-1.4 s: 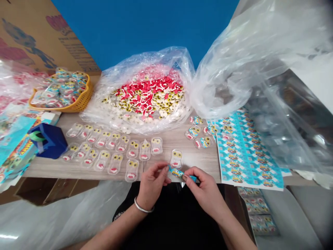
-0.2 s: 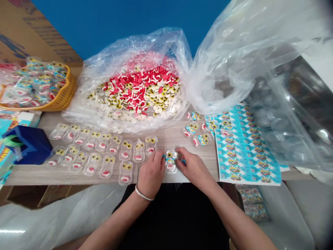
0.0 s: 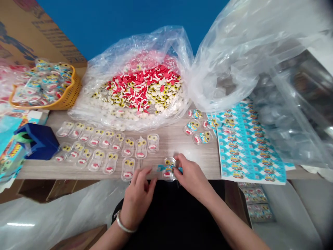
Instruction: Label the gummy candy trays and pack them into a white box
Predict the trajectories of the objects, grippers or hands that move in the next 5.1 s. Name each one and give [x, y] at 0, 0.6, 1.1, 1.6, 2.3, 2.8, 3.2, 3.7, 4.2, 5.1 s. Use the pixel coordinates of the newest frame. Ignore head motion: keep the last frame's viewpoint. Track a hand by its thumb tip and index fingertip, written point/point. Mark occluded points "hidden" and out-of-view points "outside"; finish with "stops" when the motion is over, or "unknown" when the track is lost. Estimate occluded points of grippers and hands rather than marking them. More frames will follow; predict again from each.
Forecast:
clear gummy candy tray: [169, 169] [160, 184] [193, 187] [190, 166] [200, 176] [190, 172] [175, 164] [223, 124] hidden hidden
blue label sticker: [169, 169] [158, 183] [190, 184] [187, 165] [199, 173] [189, 171] [175, 163] [223, 124] hidden hidden
sheet of blue label stickers: [248, 146] [248, 146] [248, 146] [248, 146] [248, 146] [248, 146] [248, 146] [248, 146] [248, 146] [242, 152]
gummy candy tray with blue label: [191, 127] [191, 127] [191, 127] [191, 127] [191, 127] [191, 127] [191, 127] [191, 127] [180, 127] [170, 135]
left hand: [154, 178]/[151, 170] [160, 184]/[160, 183] [197, 190]/[193, 191] [197, 168]/[190, 165] [200, 172]/[196, 168] [184, 165]/[188, 167] [174, 166]/[178, 163] [163, 155]/[161, 146] [197, 141]/[199, 129] [228, 186]/[216, 180]
right hand: [176, 169]/[174, 162] [169, 183]/[169, 170] [199, 184]/[194, 183] [204, 166]/[198, 164] [207, 177]/[203, 176] [193, 171]/[191, 163] [182, 163]/[179, 162] [220, 126]/[216, 122] [206, 124]/[207, 114] [227, 187]/[222, 174]

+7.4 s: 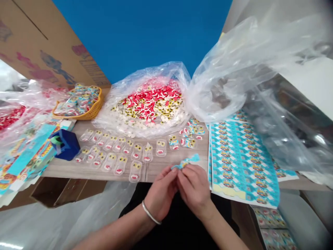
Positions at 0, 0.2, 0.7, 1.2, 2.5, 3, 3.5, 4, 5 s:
clear gummy candy tray: [161, 147] [161, 147] [162, 154] [170, 165] [170, 166] [164, 181] [161, 180] [177, 178] [185, 171]
blue label sticker: [186, 162] [149, 151] [131, 148] [146, 152] [170, 165] [162, 180] [163, 179] [174, 175] [185, 169]
left hand: [177, 170]/[179, 171] [144, 162]/[144, 162] [125, 156]/[127, 157] [138, 162]/[140, 163] [164, 163]/[161, 170] [159, 187]/[158, 194] [162, 178]/[161, 182] [180, 179]/[179, 179] [185, 167]/[184, 166]
right hand: [181, 178]/[176, 173] [154, 174]/[148, 164] [158, 163]/[156, 149] [165, 171]/[164, 156] [174, 161]/[171, 156] [169, 175]/[166, 172] [175, 178]/[177, 182] [176, 175]/[177, 176] [189, 167]/[186, 170]

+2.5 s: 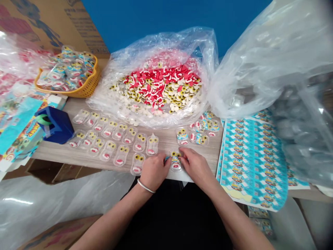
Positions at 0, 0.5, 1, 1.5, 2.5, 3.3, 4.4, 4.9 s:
clear gummy candy tray: [176, 160] [168, 176] [167, 178] [189, 181] [197, 172] [226, 129] hidden hidden
blue label sticker: [175, 160] [166, 176] [171, 179] [188, 180] [200, 172] [230, 129] hidden hidden
left hand: [170, 158]/[166, 164] [165, 185]/[162, 190] [171, 180]/[168, 181] [199, 190]/[194, 185] [202, 172]/[197, 168] [216, 183]/[213, 182] [241, 197]/[230, 188] [244, 193]/[233, 188]
right hand: [182, 157]/[178, 152] [175, 172]/[172, 168] [186, 180]/[186, 183] [191, 181]/[189, 180] [205, 171]/[199, 173] [235, 124]/[228, 125] [235, 191]/[231, 186] [236, 188]/[230, 185]

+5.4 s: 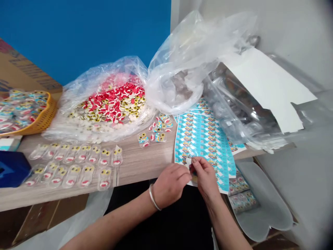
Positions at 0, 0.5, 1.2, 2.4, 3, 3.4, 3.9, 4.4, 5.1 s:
clear gummy candy tray: [117, 156] [117, 156] [132, 167] [138, 165] [130, 185] [129, 185] [142, 182] [153, 169] [149, 173]
blue label sticker: [188, 165] [163, 159] [102, 163] [138, 164] [127, 186] [129, 184] [139, 181] [149, 169] [149, 173]
left hand: [184, 179]/[191, 180] [153, 164]/[159, 168] [90, 170]/[96, 174] [134, 164]/[129, 164] [126, 190]/[129, 190] [127, 183]/[129, 183] [140, 180]/[142, 181] [139, 166]/[138, 166] [145, 175]/[144, 167]
right hand: [194, 159]/[193, 163] [160, 176]/[153, 173] [132, 175]/[127, 161] [144, 161]/[141, 155] [138, 181]/[134, 177] [140, 179]/[144, 184] [141, 178]/[147, 179] [155, 167]/[156, 170] [155, 176]/[155, 171]

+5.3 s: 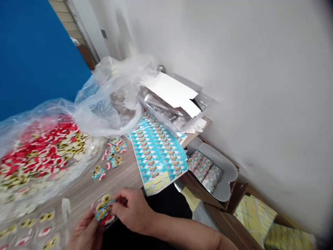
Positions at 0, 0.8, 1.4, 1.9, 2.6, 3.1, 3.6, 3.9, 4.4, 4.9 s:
clear gummy candy tray: [52, 243] [52, 243] [52, 243] [52, 243] [52, 243] [52, 243] [52, 243] [52, 243] outside [90, 214]
blue label sticker: hidden hidden hidden [146, 181] [140, 184] [140, 181] [140, 174] [75, 213] outside [61, 222]
sheet of blue label stickers: [156, 154] [156, 154] [163, 159] [161, 164] [159, 160] [159, 163] [160, 153] stops
left hand: [112, 212]/[107, 200] outside/[63, 240] [158, 191]/[155, 193] [143, 189]/[141, 187] [139, 187]/[139, 186] [132, 196]/[139, 191] [134, 184]/[143, 184] [73, 226]/[80, 221] outside [46, 245]/outside
right hand: [111, 205]/[111, 205] [126, 154]/[128, 153] [150, 158]/[148, 155] [145, 186]/[141, 183] [139, 184]/[136, 186] [139, 176]/[142, 181] [142, 175]/[139, 173] [84, 242]/[65, 243] outside [95, 212]/[95, 197]

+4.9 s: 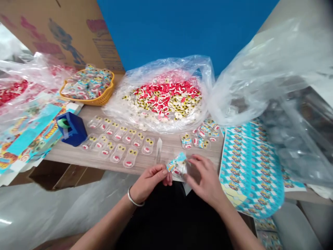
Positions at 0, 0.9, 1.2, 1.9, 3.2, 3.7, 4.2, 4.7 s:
clear gummy candy tray: [180, 169] [179, 166] [178, 166] [164, 183] [199, 171] [198, 172] [213, 135] hidden
blue label sticker: [175, 162] [181, 166] [179, 165] [159, 181] [197, 168] [199, 171] [215, 134] hidden
left hand: [169, 171]/[169, 183] [176, 163]/[172, 166] [174, 160]/[171, 162] [166, 182]/[165, 184] [200, 166]/[194, 165] [204, 167]/[197, 166] [210, 155]/[205, 148] [229, 187]/[226, 172]
right hand: [188, 173]/[190, 160] [186, 165]/[187, 163] [186, 164]/[185, 158] [169, 180]/[166, 172] [208, 170]/[206, 174] [206, 170]/[204, 174] [219, 131]/[215, 132] [244, 174]/[244, 167]

